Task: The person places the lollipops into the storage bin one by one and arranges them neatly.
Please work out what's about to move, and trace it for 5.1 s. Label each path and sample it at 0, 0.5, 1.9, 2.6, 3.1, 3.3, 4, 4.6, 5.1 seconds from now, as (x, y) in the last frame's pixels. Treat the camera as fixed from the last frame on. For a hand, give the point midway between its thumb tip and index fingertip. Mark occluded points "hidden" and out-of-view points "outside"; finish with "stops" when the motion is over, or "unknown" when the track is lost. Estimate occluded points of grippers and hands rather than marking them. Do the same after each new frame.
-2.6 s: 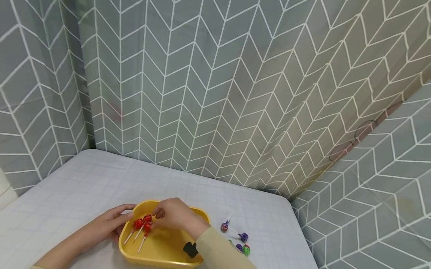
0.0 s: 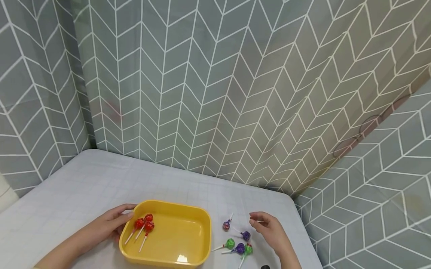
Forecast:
purple lollipop: (244, 235) (244, 235) (247, 227) (249, 223) (247, 220) (245, 219) (226, 208) (206, 202) (186, 201)
right hand: (249, 220) (247, 227) (247, 228) (248, 222) (247, 219) (244, 218) (225, 208) (206, 204) (186, 202)

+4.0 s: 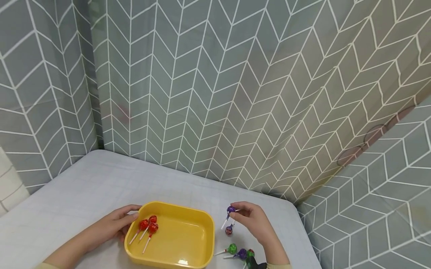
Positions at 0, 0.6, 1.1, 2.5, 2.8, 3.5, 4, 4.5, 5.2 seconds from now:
purple lollipop: (230, 212) (211, 206) (192, 203) (165, 218) (163, 221) (162, 226) stops
right hand: (229, 212) (210, 208) (191, 204) (161, 219) (161, 224) stops

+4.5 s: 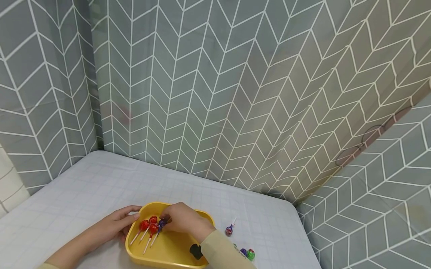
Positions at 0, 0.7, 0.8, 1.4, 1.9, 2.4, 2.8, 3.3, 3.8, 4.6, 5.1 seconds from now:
right hand: (158, 228) (160, 226) (161, 225) (180, 213) (203, 208) (224, 214) (233, 222) (232, 229) (225, 235) (225, 236) (228, 227)

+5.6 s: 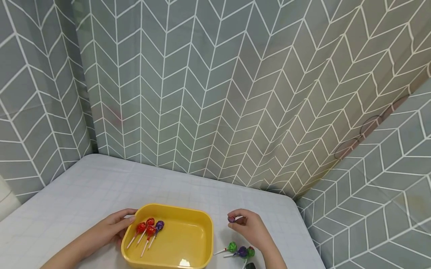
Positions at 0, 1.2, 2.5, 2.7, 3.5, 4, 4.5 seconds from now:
purple lollipop with red label: (232, 220) (224, 221) (194, 212) (188, 211) (170, 217) (165, 226) (164, 232)
right hand: (227, 223) (220, 221) (190, 212) (184, 212) (167, 219) (164, 229) (164, 233)

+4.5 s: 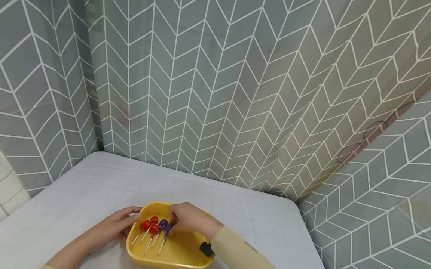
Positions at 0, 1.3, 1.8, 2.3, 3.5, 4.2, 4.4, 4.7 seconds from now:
right hand: (168, 231) (164, 234) (165, 232) (170, 223) (223, 215) (246, 239) (245, 246) (244, 251)

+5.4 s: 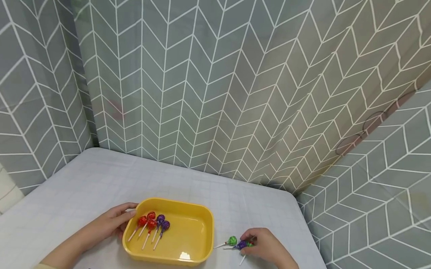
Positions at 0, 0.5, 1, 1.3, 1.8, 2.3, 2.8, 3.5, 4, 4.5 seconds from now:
purple lollipop: (241, 245) (246, 234) (249, 227) (249, 226) (245, 226) (240, 223) (230, 216) (208, 209) (190, 209) (178, 206)
right hand: (240, 250) (245, 237) (248, 228) (248, 226) (245, 226) (240, 223) (229, 216) (206, 210) (187, 209) (175, 207)

